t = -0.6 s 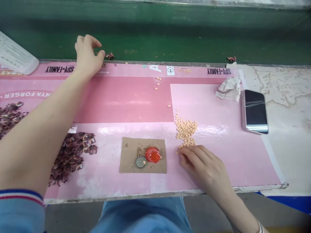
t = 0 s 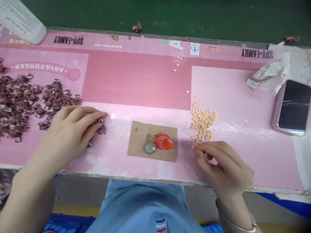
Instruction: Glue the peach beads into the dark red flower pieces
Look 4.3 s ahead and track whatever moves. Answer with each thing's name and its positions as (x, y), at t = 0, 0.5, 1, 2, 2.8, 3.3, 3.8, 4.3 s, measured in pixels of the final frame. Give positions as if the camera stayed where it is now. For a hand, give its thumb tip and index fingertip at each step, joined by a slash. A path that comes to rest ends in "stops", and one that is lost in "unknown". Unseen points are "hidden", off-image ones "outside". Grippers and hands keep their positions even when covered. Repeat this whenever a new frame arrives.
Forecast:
dark red flower piece: (100, 116) (101, 115) (114, 145) (152, 153) (132, 22) (136, 30) stops
peach bead: (192, 147) (174, 142) (178, 146) (158, 156) hidden hidden hidden hidden
dark red flower piece: (101, 129) (101, 129) (101, 129) (101, 129) (101, 129) (101, 129) (101, 129) (112, 131)
peach bead: hidden hidden hidden hidden hidden (188, 149) (175, 144) (182, 157)
left hand: (101, 122)/(105, 118) (101, 117)/(106, 112) (114, 152)/(104, 125) (148, 159)/(149, 148) (132, 28)/(129, 19) (101, 97)/(99, 97) (98, 116)/(96, 112) (111, 136)/(103, 137)
right hand: (195, 145)/(190, 149) (177, 143)/(173, 145) (181, 145)/(177, 150) (185, 165)/(182, 143) (192, 142)/(189, 145) (189, 148)/(190, 155) (176, 143)/(177, 149) (181, 153)/(179, 163)

